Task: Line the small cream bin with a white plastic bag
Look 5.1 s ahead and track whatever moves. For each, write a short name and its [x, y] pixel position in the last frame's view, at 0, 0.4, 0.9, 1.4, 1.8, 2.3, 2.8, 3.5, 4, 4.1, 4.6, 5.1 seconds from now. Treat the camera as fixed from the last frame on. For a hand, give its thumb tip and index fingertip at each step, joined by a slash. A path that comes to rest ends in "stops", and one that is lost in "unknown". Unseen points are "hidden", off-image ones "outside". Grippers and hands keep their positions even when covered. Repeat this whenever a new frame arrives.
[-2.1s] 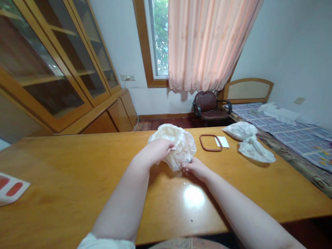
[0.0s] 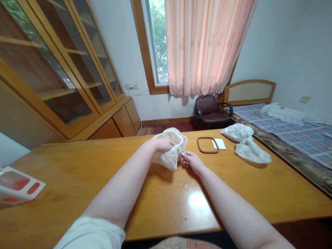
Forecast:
left hand: [173, 153]/[177, 155] [175, 139]/[178, 138] [177, 150]/[184, 138] [177, 151]/[182, 137] [176, 150]/[182, 148] [178, 151]/[180, 150] [175, 152]/[177, 152] [171, 141]/[172, 130] [165, 156]/[160, 129] [167, 158]/[162, 130] [167, 160]/[156, 130] [157, 153]/[159, 131]
right hand: [181, 154]/[182, 158] [188, 147]/[183, 152] [183, 153]/[184, 158] [182, 153]/[183, 159] [185, 155]/[181, 158] [173, 162]/[175, 164] unknown

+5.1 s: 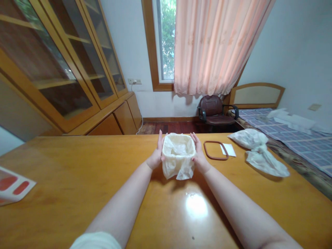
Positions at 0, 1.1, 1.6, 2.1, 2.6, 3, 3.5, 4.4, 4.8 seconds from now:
white plastic bin liner bag: [179, 157] [178, 164] stops
brown square bin rim ring: [216, 150] [220, 131] [187, 134] [178, 134] [178, 145] [179, 144] [178, 144] [179, 144] [180, 140]
left hand: [164, 159]/[165, 132] [150, 135]/[161, 134] [171, 142]/[169, 132] [166, 141]/[160, 132] [165, 149]/[167, 140] [165, 147]/[166, 142] [165, 146]/[166, 144] [166, 146]/[169, 133] [163, 140]/[164, 127]
right hand: [194, 158]/[194, 134] [216, 139]/[215, 139] [178, 157]/[172, 151] [188, 149]/[184, 149] [185, 159]/[180, 158] [185, 157]/[181, 156] [184, 155]/[181, 156] [189, 143]/[188, 135] [194, 140]/[194, 126]

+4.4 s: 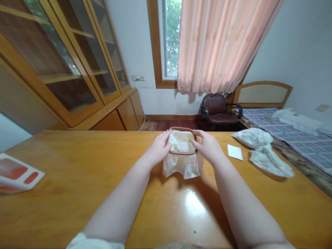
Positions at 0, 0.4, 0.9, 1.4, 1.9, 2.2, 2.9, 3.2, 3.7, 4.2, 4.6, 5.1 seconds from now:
brown square bin rim ring: [183, 140] [184, 137] [205, 127] [201, 130] [183, 142] [183, 145] [183, 146] [183, 145] [182, 146] [181, 146] [182, 150] [176, 150]
left hand: [169, 142]/[173, 130] [167, 136]/[168, 123] [181, 155]/[186, 151] [166, 148]/[174, 153] [167, 134]/[170, 135] [169, 141]/[170, 134] [169, 142]/[173, 135] [168, 141]/[171, 134] [173, 143]/[173, 132] [182, 151]/[175, 134] [173, 143]/[168, 132] [158, 158]/[165, 159]
right hand: [192, 140]/[192, 132] [199, 137]/[198, 123] [218, 128]/[219, 121] [211, 128]/[212, 123] [194, 137]/[193, 133] [194, 138]/[191, 135] [192, 140]/[188, 135] [192, 139]/[186, 134] [189, 139]/[186, 131] [181, 147]/[182, 132] [191, 140]/[190, 129] [205, 162]/[193, 163]

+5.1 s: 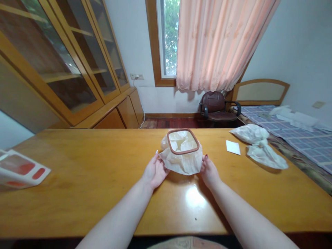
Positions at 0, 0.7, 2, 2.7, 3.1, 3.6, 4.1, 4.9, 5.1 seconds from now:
white plastic bin liner bag: [182, 158] [179, 159] [177, 159] [176, 163] [178, 163] [177, 163] [168, 159] [169, 155] [170, 155]
brown square bin rim ring: [183, 141] [183, 141] [183, 141] [183, 141] [183, 141] [183, 141] [177, 144] [176, 140] [177, 140]
left hand: [160, 153]/[167, 154] [166, 155]/[168, 152] [159, 152]/[162, 148] stops
right hand: [205, 156]/[194, 158] [190, 166]/[191, 167] [200, 156]/[198, 163] [187, 170]/[189, 173] [198, 154]/[197, 160] [203, 152]/[203, 155] [165, 155]/[170, 156] [170, 149]/[174, 151] [170, 149]/[173, 151]

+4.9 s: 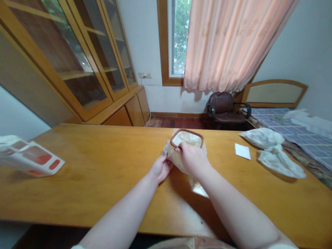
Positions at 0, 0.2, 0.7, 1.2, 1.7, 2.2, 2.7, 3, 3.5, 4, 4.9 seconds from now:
white plastic bin liner bag: [176, 154] [177, 154] [177, 154] [176, 155] [184, 158] [185, 157] [176, 154] [179, 152] [182, 147] [178, 147] [179, 148]
brown square bin rim ring: [187, 140] [187, 140] [186, 140] [185, 140] [184, 141] [187, 141] [187, 140] [189, 138] [187, 134] [184, 132] [185, 132]
left hand: [168, 152]/[171, 147] [167, 152]/[171, 149] [168, 153]/[171, 150] [159, 151]/[160, 150] [160, 144]/[167, 146] [162, 149]/[168, 151] [163, 152]/[166, 144] [164, 149]/[165, 147] [163, 147]/[165, 145] [172, 152]/[172, 147] [161, 144]/[166, 140]
right hand: [178, 149]/[182, 151] [178, 149]/[181, 151] [177, 149]/[178, 151] [177, 149]/[177, 149] [195, 138]/[199, 139] [197, 132]/[196, 130] [174, 154]/[172, 143] [185, 152]/[178, 143] [192, 145]/[188, 145] [188, 143]/[185, 143] [188, 144]/[185, 143]

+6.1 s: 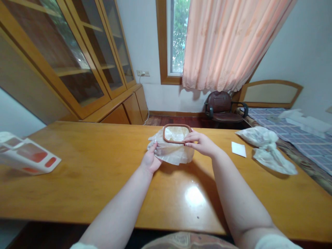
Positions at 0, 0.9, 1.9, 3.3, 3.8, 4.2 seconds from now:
left hand: [158, 141]/[163, 138] [172, 139]/[175, 139] [177, 137]/[180, 140] [162, 150]/[166, 145] [173, 156]/[175, 152] [173, 158]/[172, 155]
right hand: [185, 144]/[181, 144] [173, 148]/[177, 147] [181, 148]/[178, 144] [189, 154]/[188, 157] stops

